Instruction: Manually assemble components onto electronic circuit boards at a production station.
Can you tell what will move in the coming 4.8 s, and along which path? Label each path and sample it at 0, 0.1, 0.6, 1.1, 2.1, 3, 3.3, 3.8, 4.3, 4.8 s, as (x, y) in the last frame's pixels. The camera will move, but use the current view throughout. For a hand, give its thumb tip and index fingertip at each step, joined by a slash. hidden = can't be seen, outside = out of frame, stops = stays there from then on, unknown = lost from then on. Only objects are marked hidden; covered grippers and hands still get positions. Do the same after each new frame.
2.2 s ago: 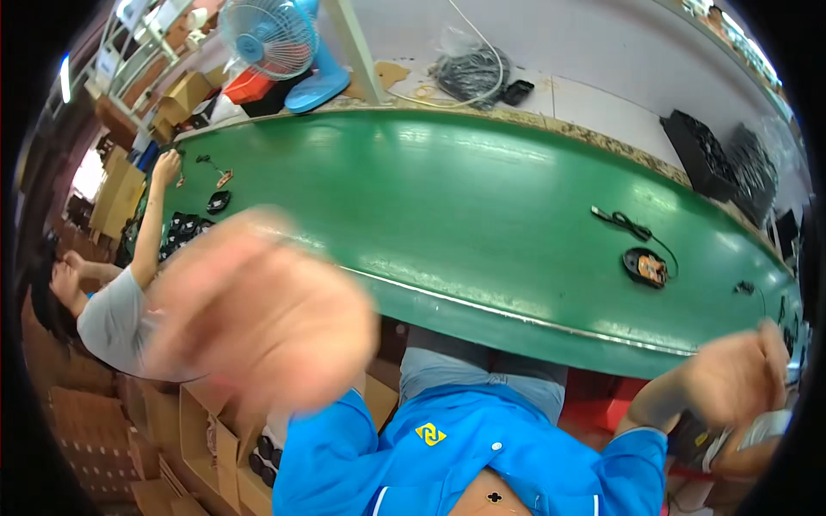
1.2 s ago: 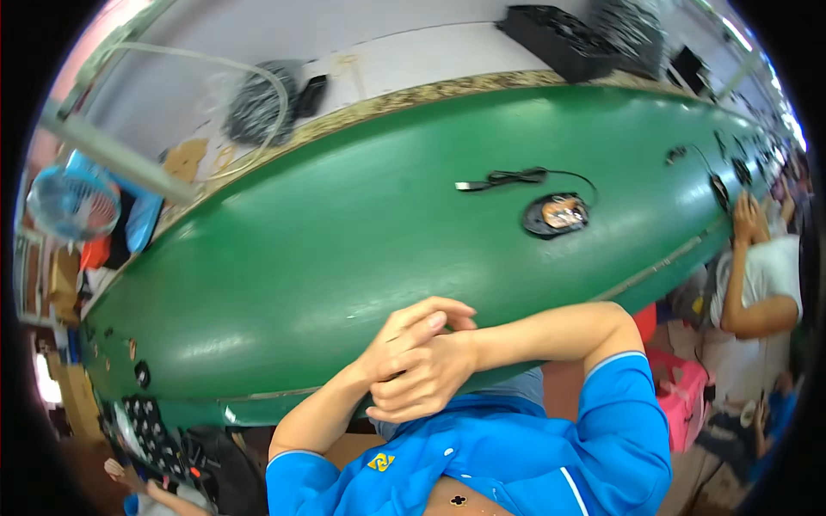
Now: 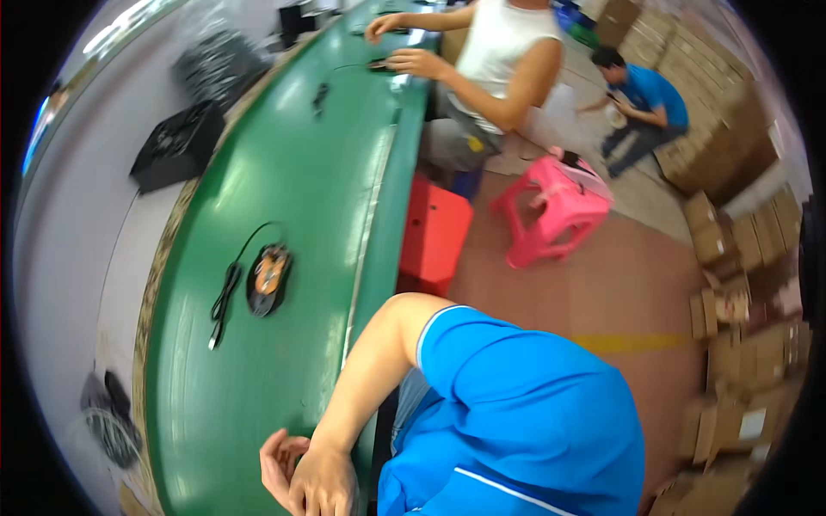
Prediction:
left hand: (274, 455)/(285, 429) (282, 454)/(283, 428) (277, 455)/(287, 434) (291, 454)/(300, 431) (311, 429)/(325, 418) (287, 433)/(285, 422) outside outside outside outside
right hand: outside outside outside outside (365, 492)/(364, 505) (354, 497)/(352, 510) (359, 492)/(357, 505) (329, 482)/(324, 496) (318, 487)/(310, 502) (311, 476)/(303, 488)

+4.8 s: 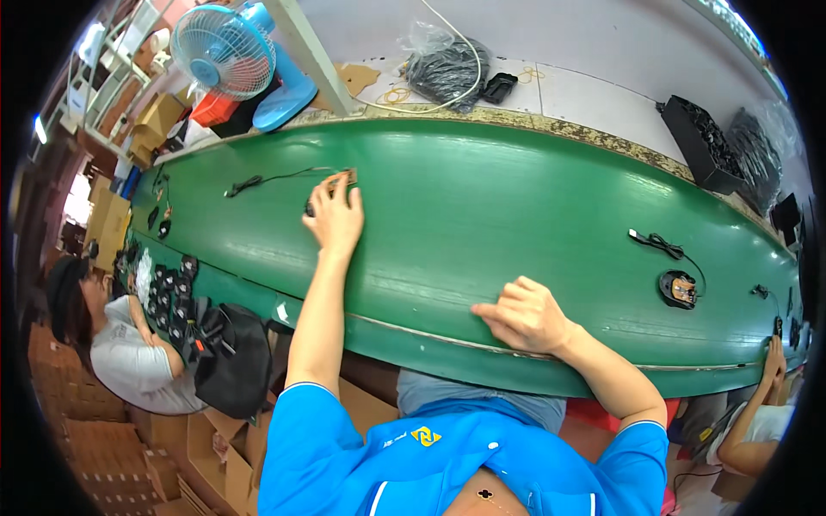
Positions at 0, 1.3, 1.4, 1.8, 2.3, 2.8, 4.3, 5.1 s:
black mouse bottom shell: (318, 206) (502, 295) (506, 297) (501, 305) (505, 313) stops
orange circuit board with USB cable: (343, 179) (639, 228) (678, 230) (622, 249) (545, 271) (543, 293) stops
left hand: (353, 197)/(341, 182) (480, 313)/(497, 266) (488, 316)/(502, 273) (488, 323)/(497, 297) (537, 286)/(541, 261) (534, 300)/(541, 283) (517, 309)/(535, 299) (528, 308)/(542, 294)
right hand: (487, 317)/(476, 310) (638, 240)/(634, 222) (673, 245)/(659, 222) (632, 266)/(619, 231) (540, 305)/(569, 248) (563, 275)/(555, 252) (559, 314)/(558, 317) (566, 310)/(567, 311)

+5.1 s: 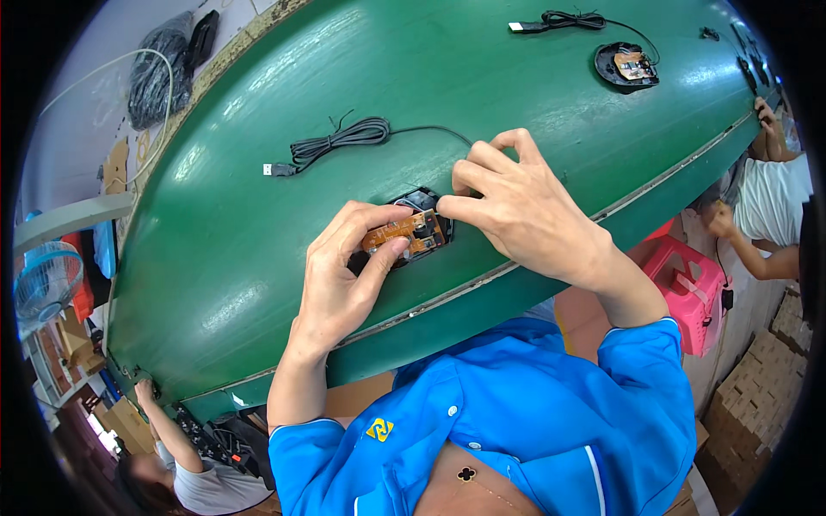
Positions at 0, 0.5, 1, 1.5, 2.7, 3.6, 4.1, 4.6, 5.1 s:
black mouse bottom shell: (408, 224) (415, 226) (419, 222) (426, 223) (444, 212) (439, 217) (435, 219) (426, 226) (425, 224)
orange circuit board with USB cable: (404, 235) (408, 228) (424, 228) (426, 227) (445, 203) (441, 205) (424, 225) (415, 234) (413, 232)
left hand: (405, 246)/(409, 216) (410, 237)/(409, 205) (394, 237)/(409, 202) (391, 220)/(408, 196) (405, 226)/(396, 218) (417, 258)/(397, 213) (417, 265)/(384, 193) (411, 272)/(399, 230) (408, 273)/(397, 234)
right hand: (460, 205)/(462, 205) (447, 234)/(425, 203) (461, 226)/(434, 200) (466, 225)/(441, 201) (480, 220)/(458, 179) (475, 219)/(453, 181) (469, 225)/(438, 194) (458, 232)/(427, 201) (444, 236)/(422, 198)

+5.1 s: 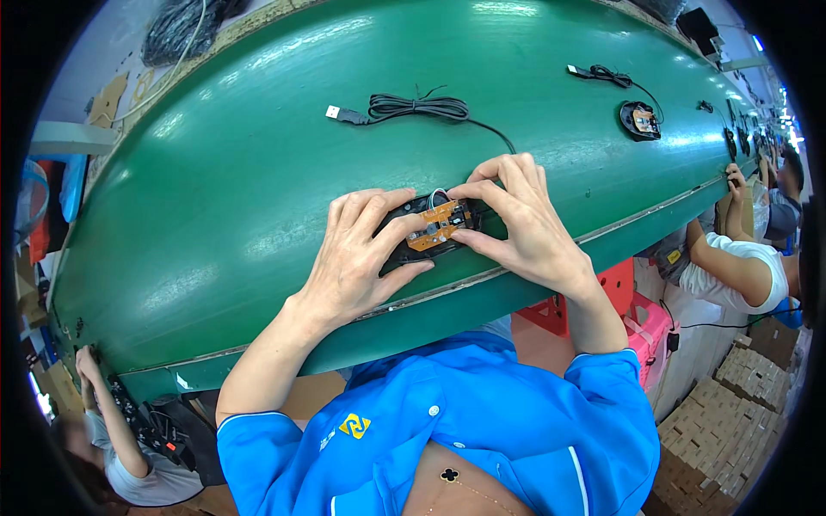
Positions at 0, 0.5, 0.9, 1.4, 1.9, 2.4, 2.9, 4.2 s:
orange circuit board with USB cable: (436, 224) (439, 228) (436, 224) (431, 221) (440, 212) (444, 211) (437, 212) (415, 227)
left hand: (421, 265)/(424, 223) (421, 261)/(436, 205) (421, 261)/(434, 201) (418, 260)/(420, 199) (417, 248)/(417, 203) (416, 240)/(416, 211) (409, 234)/(414, 212) (401, 254)/(410, 210)
right hand: (463, 234)/(453, 194) (460, 233)/(451, 200) (457, 236)/(445, 202) (458, 232)/(444, 204) (460, 230)/(448, 198) (467, 225)/(453, 196) (459, 227)/(448, 189) (447, 237)/(412, 226)

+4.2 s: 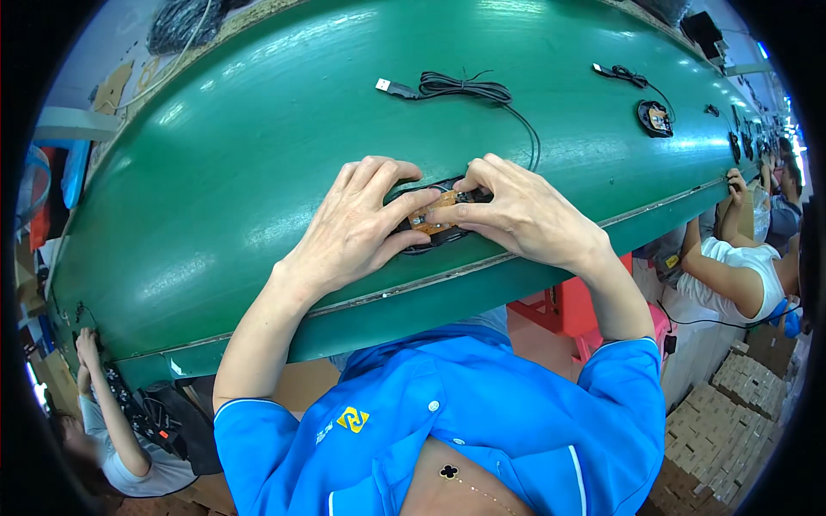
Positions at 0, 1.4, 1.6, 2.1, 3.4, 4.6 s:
black mouse bottom shell: (436, 215) (412, 213) (406, 213) (405, 211) (412, 204) (399, 205)
orange circuit board with USB cable: (438, 212) (419, 210) (414, 209) (413, 206) (420, 200) (409, 201)
left hand: (422, 239)/(433, 194) (399, 231)/(400, 202) (396, 233)/(398, 203) (391, 230)/(391, 200) (405, 215)/(404, 196) (383, 221)/(390, 194)
right hand: (468, 222)/(435, 210) (448, 218)/(436, 203) (449, 216)/(432, 199) (448, 217)/(440, 190) (467, 191)/(473, 190) (434, 211)/(419, 195)

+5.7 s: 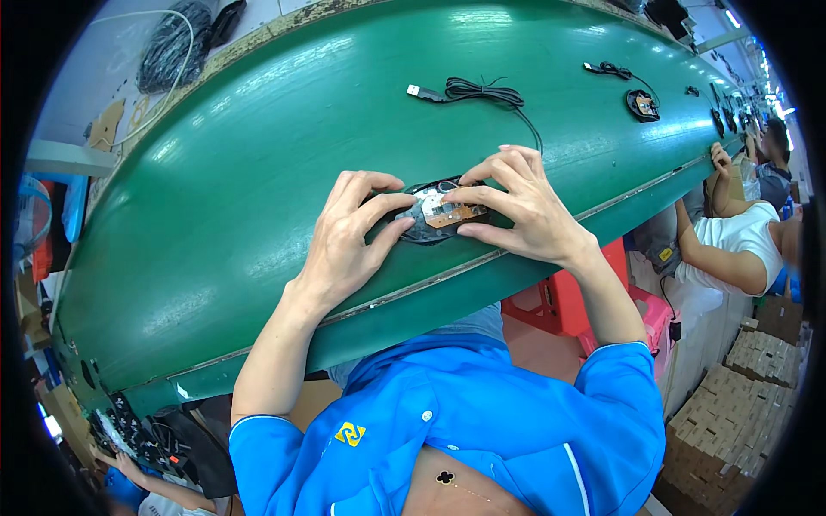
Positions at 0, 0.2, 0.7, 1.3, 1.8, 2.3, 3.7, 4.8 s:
black mouse bottom shell: (436, 212) (442, 210) (447, 207) (454, 196) stops
orange circuit board with USB cable: (448, 205) (451, 204) (455, 202) (464, 192) stops
left hand: (405, 225)/(411, 204) (405, 225)/(410, 206) (407, 227)/(414, 212) (330, 195)/(335, 181) (338, 204)/(341, 186) (280, 195)/(273, 172) (323, 295)/(317, 312) (193, 269)/(206, 237)
right hand: (465, 226)/(450, 199) (466, 230)/(452, 201) (465, 234)/(452, 205) (611, 492)/(608, 456) outside unknown

